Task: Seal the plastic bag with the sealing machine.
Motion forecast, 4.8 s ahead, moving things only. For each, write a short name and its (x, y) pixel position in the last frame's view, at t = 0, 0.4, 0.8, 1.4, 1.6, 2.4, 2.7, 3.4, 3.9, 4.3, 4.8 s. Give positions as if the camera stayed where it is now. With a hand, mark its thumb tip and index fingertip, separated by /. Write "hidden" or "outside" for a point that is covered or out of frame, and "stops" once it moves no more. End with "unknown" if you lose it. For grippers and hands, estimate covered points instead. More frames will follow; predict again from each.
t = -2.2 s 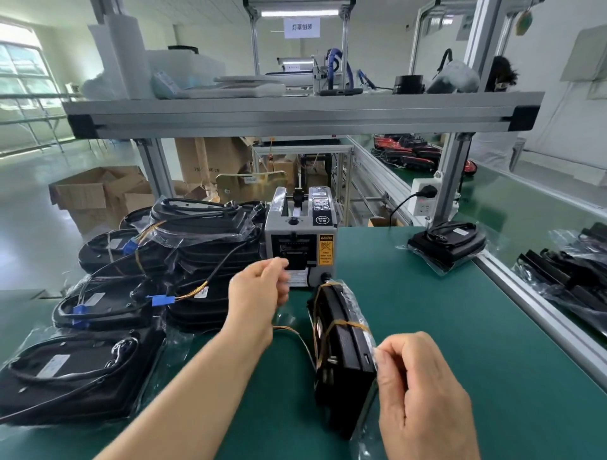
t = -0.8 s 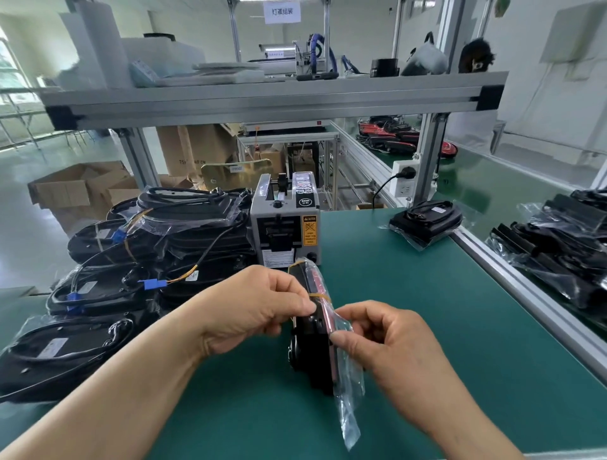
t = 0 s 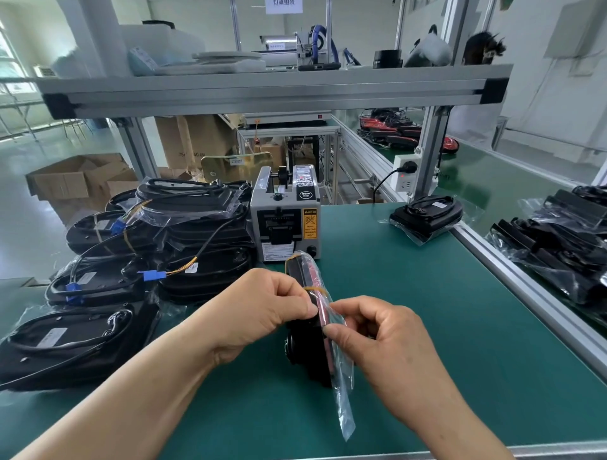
bagged black device with rubber bands: (311, 322) (310, 324) (315, 324) (323, 317) (324, 315) (326, 316) (327, 318) (321, 321) (317, 322) stops
left hand: (317, 312)/(311, 317) (313, 311)/(304, 319) (325, 304)/(307, 295) (335, 317)/(315, 301) (336, 316)/(319, 298) (280, 224)/(285, 227) (279, 228)/(276, 226) (317, 257)/(309, 259) (312, 258)/(304, 260) (310, 259)/(301, 258) (318, 250)/(311, 255)
right hand: (323, 327)/(325, 316) (320, 329)/(323, 316) (327, 328)/(325, 313) (312, 260)/(334, 264) (298, 254)/(322, 253) (323, 244)/(329, 260) (325, 245)/(330, 259) (319, 248)/(327, 261) (313, 248)/(322, 259) stops

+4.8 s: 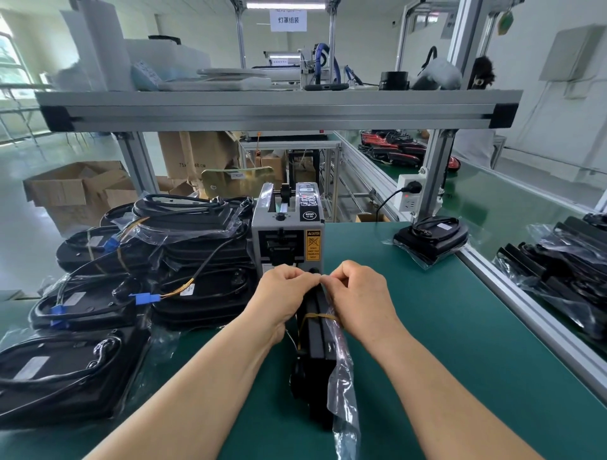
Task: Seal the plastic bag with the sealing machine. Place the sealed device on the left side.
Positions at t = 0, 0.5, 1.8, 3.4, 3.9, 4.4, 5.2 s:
bagged black device with rubber bands: (319, 349) (336, 350) (264, 375) hidden (149, 292) stops
bagged black device with coiled cable: (432, 237) (432, 237) (432, 237) (432, 237) (432, 237) (436, 236) (385, 340)
left hand: (322, 276)/(314, 281) (327, 285)/(317, 277) (197, 372)/(198, 395) unknown
right hand: (322, 273)/(326, 288) (351, 299)/(339, 294) outside/(309, 400) unknown

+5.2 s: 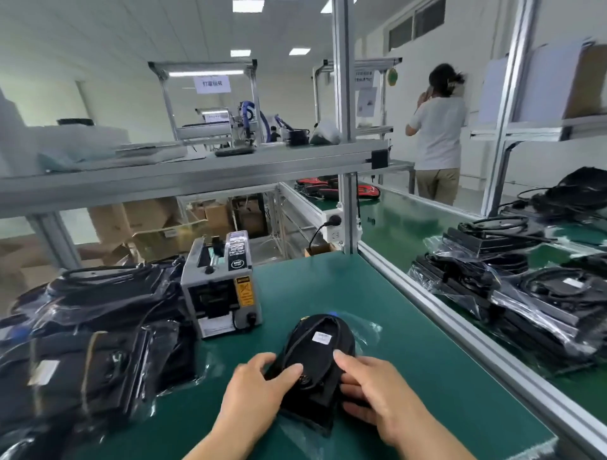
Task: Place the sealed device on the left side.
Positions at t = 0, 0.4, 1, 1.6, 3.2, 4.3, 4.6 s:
bagged black device with coiled cable: (315, 368) (291, 438) (261, 451) (268, 442) (285, 371) (278, 378) (276, 381)
left hand: (298, 361)/(276, 350) (265, 443)/(241, 422) (230, 427)/(213, 378) (220, 349)/(239, 316) (211, 299)/(208, 298) (272, 314)/(256, 329) (276, 312)/(262, 325)
right hand: (329, 354)/(329, 365) (334, 376)/(346, 387) (257, 456)/(253, 377) (253, 455)/(246, 370) (267, 371)/(291, 314) (259, 374)/(273, 322) (259, 374)/(273, 322)

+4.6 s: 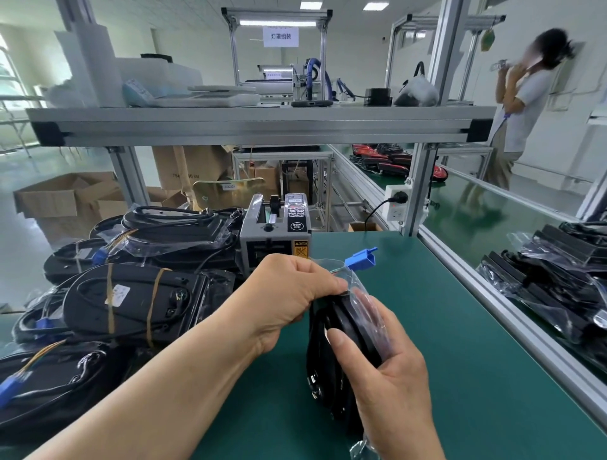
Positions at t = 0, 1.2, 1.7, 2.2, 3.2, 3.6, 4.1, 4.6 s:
bagged black device with coiled cable: (343, 356) (339, 354) (339, 356) (317, 330) (323, 353) (325, 351) (328, 346) (327, 340)
left hand: (349, 284)/(336, 295) (345, 279)/(331, 282) (330, 291)/(315, 289) (330, 329)/(305, 300) (315, 439)/(321, 411) (295, 311)/(296, 314) (271, 255)/(270, 258) (306, 274)/(303, 278)
right hand: (325, 345)/(347, 293) (324, 349)/(342, 296) (321, 353)/(338, 296) (323, 349)/(337, 283) (341, 369)/(314, 344) (328, 353)/(337, 316) (329, 356)/(341, 329) (320, 349)/(327, 314)

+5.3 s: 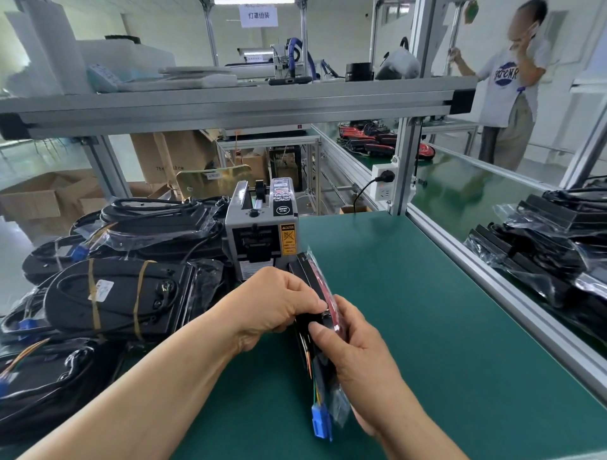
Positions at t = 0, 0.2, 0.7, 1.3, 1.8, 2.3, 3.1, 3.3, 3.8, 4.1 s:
left hand: (326, 307)/(322, 313) (326, 305)/(321, 310) (333, 304)/(313, 291) (325, 299)/(300, 296) (258, 247)/(259, 253) (255, 241)/(250, 244) (305, 253)/(301, 254) stops
right hand: (308, 331)/(310, 296) (308, 330)/(311, 296) (311, 323)/(311, 293) (316, 296)/(313, 281) (285, 273)/(291, 272) (292, 272)/(298, 271) (288, 275)/(301, 287) stops

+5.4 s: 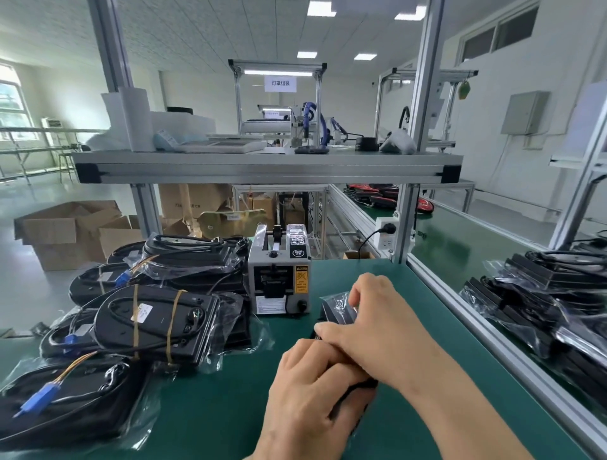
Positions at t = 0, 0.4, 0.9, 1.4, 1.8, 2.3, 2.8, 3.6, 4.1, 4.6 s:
bagged black device with coiled cable: (340, 341) (332, 349) (342, 343) (345, 354) (344, 346) (341, 354) (332, 360) stops
left hand: (373, 380)/(373, 371) (358, 374)/(349, 356) (375, 375)/(380, 360) (286, 269)/(296, 279) (274, 279)/(273, 280) (338, 297)/(328, 314) (341, 318)/(332, 328) (338, 324)/(324, 331) (339, 315)/(316, 317) (339, 336)/(318, 316)
right hand: (315, 321)/(348, 307) (348, 283)/(351, 304) (308, 289)/(341, 304) (356, 321)/(355, 290) (348, 333)/(355, 302) (341, 345)/(343, 314) (336, 345)/(334, 317) (328, 350)/(331, 318) stops

